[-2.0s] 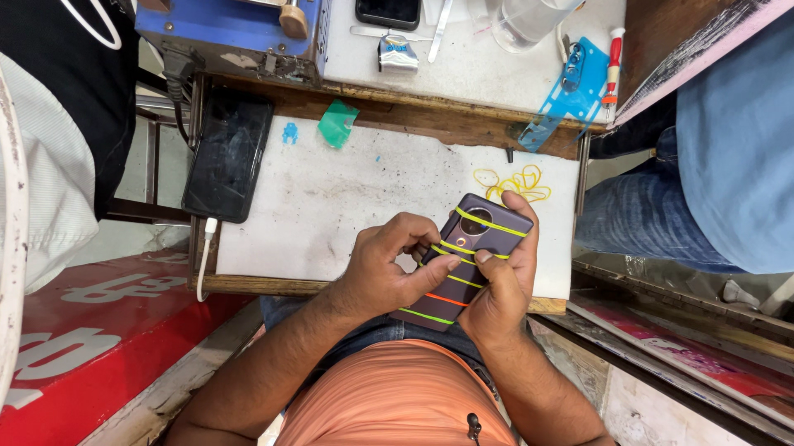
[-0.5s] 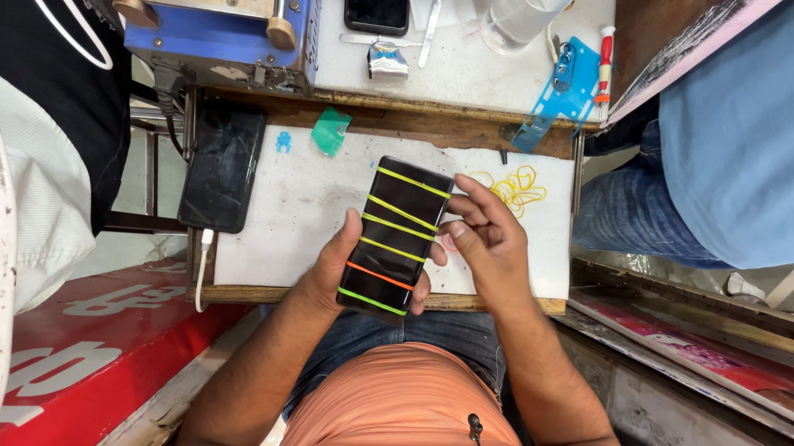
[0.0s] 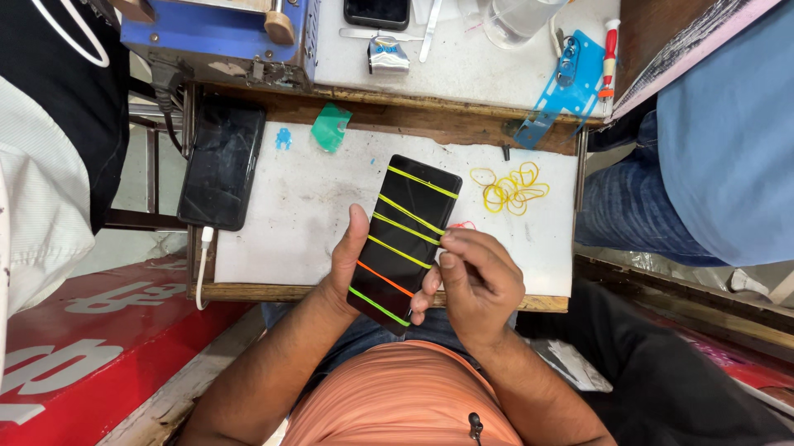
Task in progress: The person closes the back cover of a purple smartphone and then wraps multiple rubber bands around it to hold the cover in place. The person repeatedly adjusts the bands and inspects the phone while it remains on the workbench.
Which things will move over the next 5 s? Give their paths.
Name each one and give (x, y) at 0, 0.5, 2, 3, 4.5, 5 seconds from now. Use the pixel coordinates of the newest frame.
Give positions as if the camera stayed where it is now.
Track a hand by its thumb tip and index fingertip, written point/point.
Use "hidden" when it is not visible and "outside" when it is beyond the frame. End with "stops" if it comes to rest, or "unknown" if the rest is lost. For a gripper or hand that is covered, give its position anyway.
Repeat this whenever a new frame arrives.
purple smartphone wrapped in rubber bands: (403, 243) (399, 248) (425, 241) (425, 241) (437, 243) (392, 217)
left hand: (349, 205)/(444, 238) (346, 210)/(435, 248) (364, 212)/(463, 239) (380, 206)/(464, 231) (437, 259)/(431, 205) (348, 196)/(432, 217)
right hand: (450, 256)/(446, 244) (442, 266)/(436, 261) (476, 251)/(486, 226) (466, 247)/(475, 196) (480, 225)/(475, 197) (479, 218)/(479, 188)

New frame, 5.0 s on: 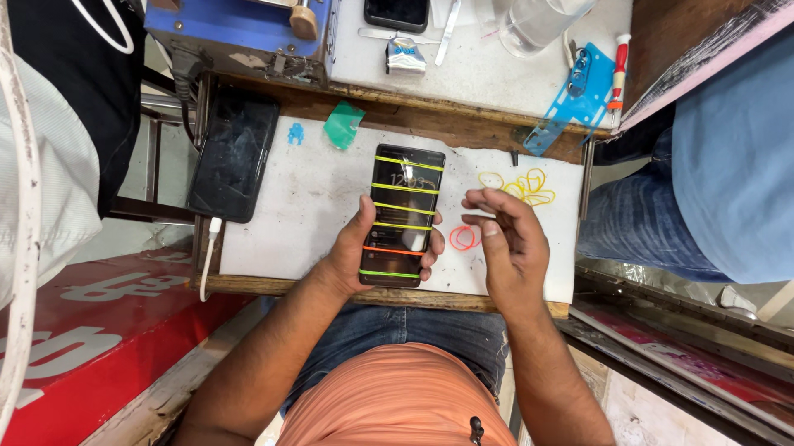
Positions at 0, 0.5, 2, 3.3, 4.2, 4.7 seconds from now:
purple smartphone wrapped in rubber bands: (401, 217) (404, 224) (415, 225) (438, 208) (424, 188) (421, 190)
left hand: (359, 194)/(439, 219) (353, 207)/(439, 222) (372, 211)/(433, 216) (452, 253)/(441, 172) (436, 222)/(430, 159) (434, 225)/(427, 161)
right hand: (487, 222)/(488, 193) (449, 230)/(440, 204) (418, 219)/(462, 164) (509, 211)/(515, 177) (453, 196)/(483, 161) (454, 195)/(483, 163)

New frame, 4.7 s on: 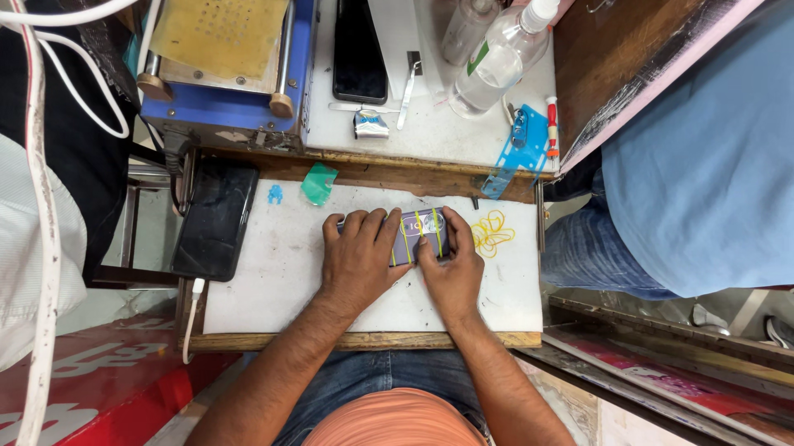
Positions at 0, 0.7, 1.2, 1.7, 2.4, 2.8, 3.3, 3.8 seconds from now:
purple smartphone wrapped in rubber bands: (393, 238) (393, 238) (392, 238) (392, 241) (393, 241) (393, 240) (394, 240) (373, 233)
left hand: (408, 269)/(396, 212) (409, 269)/(395, 211) (408, 267)/(394, 211) (408, 269)/(396, 213) (408, 270)/(395, 213) (408, 269)/(394, 212) (409, 267)/(394, 212) (356, 244)/(400, 223)
right hand: (424, 240)/(447, 210) (423, 240)/(445, 210) (422, 240)/(447, 210) (424, 236)/(446, 209) (427, 238)/(446, 213) (426, 239)/(444, 214) (424, 239)/(447, 214) (469, 251)/(473, 223)

